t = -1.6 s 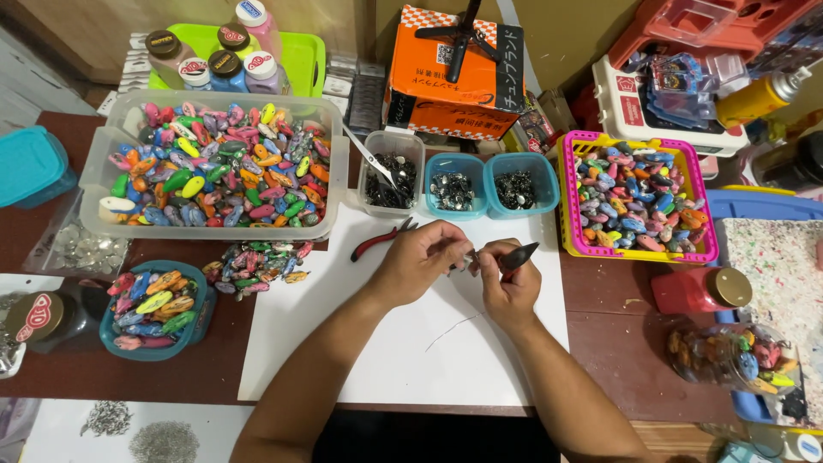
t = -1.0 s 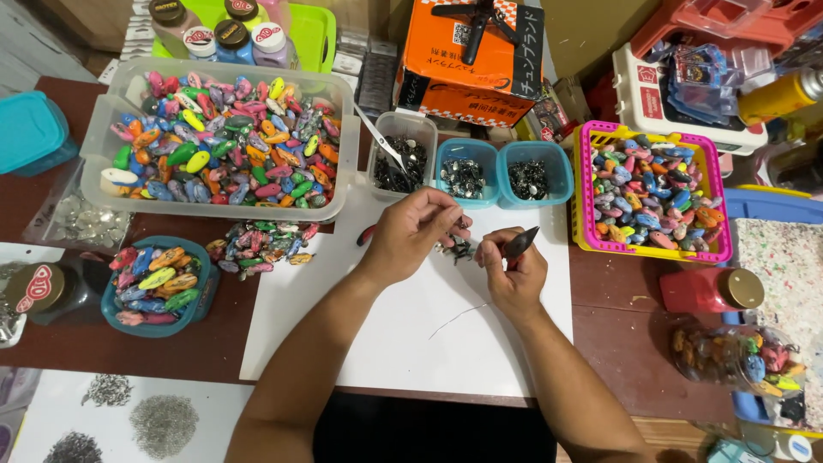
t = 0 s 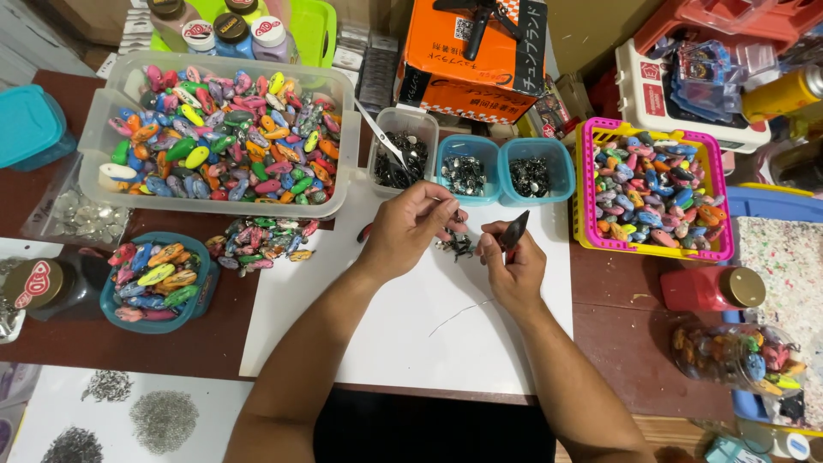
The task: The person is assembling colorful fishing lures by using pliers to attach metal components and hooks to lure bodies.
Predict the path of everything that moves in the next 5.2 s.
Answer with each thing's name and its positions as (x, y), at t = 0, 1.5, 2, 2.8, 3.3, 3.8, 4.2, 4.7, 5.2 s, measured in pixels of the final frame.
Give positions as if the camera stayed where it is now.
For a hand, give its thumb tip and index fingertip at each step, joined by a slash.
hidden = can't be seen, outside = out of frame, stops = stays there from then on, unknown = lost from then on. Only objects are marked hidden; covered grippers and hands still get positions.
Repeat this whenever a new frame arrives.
red-handled long-nose pliers: (511, 235) (525, 214) (514, 213) (502, 222) (502, 223) (500, 223) (499, 225) stops
left hand: (456, 204)/(456, 203) (442, 229)/(441, 227) (464, 231)/(466, 220) (475, 228)/(484, 220) (474, 228)/(483, 220) (469, 230)/(478, 218) (475, 230)/(481, 216) stops
right hand: (487, 237)/(485, 230) (505, 229)/(500, 213) (499, 229)/(489, 216) (478, 232)/(481, 227) (477, 230)/(480, 225) (476, 230)/(478, 227) stops

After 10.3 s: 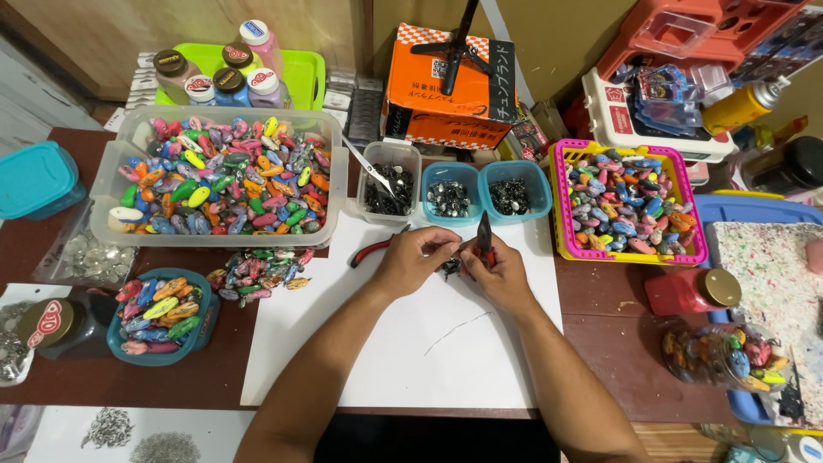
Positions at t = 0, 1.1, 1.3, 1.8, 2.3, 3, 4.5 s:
red-handled long-nose pliers: (485, 243) (492, 239) (493, 238) (496, 238) (496, 238) (495, 239) (502, 243)
small red-and-black pliers: (381, 243) (381, 243) (401, 240) (419, 246) (421, 240) stops
left hand: (454, 244)/(460, 240) (409, 276)/(391, 233) (402, 272)/(381, 239) (418, 259)/(408, 256) (420, 256)/(424, 244) (433, 250)/(430, 248) (442, 255)/(430, 263)

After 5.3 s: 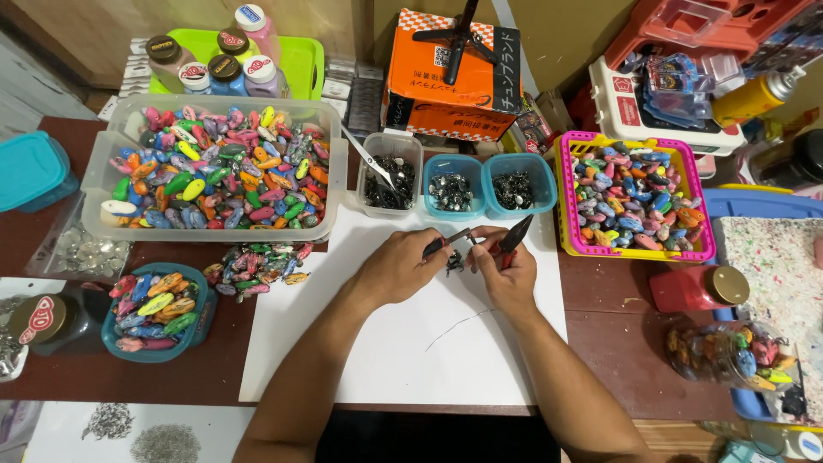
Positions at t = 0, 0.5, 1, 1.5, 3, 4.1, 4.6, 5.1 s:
red-handled long-nose pliers: (509, 242) (508, 242) (508, 242) (508, 241) (507, 238) (504, 235) (498, 232) (488, 227)
left hand: (445, 252)/(431, 266) (445, 251)/(431, 263) (446, 251)/(433, 260) (444, 251)/(436, 257) (442, 245)/(430, 248) (439, 243)/(426, 244) stops
right hand: (477, 246)/(479, 250) (475, 247)/(478, 250) (476, 247)/(478, 250) (476, 246)/(477, 248) (471, 246)/(474, 246) (477, 245)/(478, 240) (476, 247)/(472, 233) (469, 245)/(465, 222)

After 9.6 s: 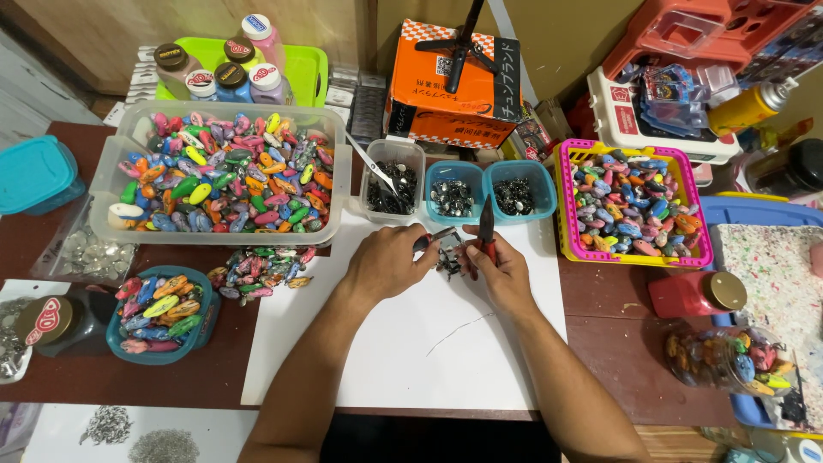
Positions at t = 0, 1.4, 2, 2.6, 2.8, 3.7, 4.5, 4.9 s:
red-handled long-nose pliers: (485, 235) (484, 238) (481, 286) (461, 284) (455, 286) (454, 282) (490, 269) (483, 255)
small red-and-black pliers: (426, 239) (424, 239) (422, 241) (406, 235) (406, 234) (411, 241) stops
small metal lure component: (459, 237) (457, 237) (454, 238) (439, 233) (438, 233) (443, 240) (435, 241) (436, 244)
left hand: (434, 246)/(421, 250) (434, 245)/(420, 249) (435, 247)/(418, 248) (422, 238)/(403, 242) (421, 240)/(402, 243) (428, 242)/(406, 245) (425, 242)/(398, 246) (424, 245)/(399, 247)
right hand: (472, 250)/(464, 231) (469, 250)/(462, 232) (474, 305)/(486, 253) (459, 300)/(462, 247) (454, 307)/(454, 252) (455, 295)/(455, 248) (473, 286)/(464, 260) (488, 273)/(479, 259)

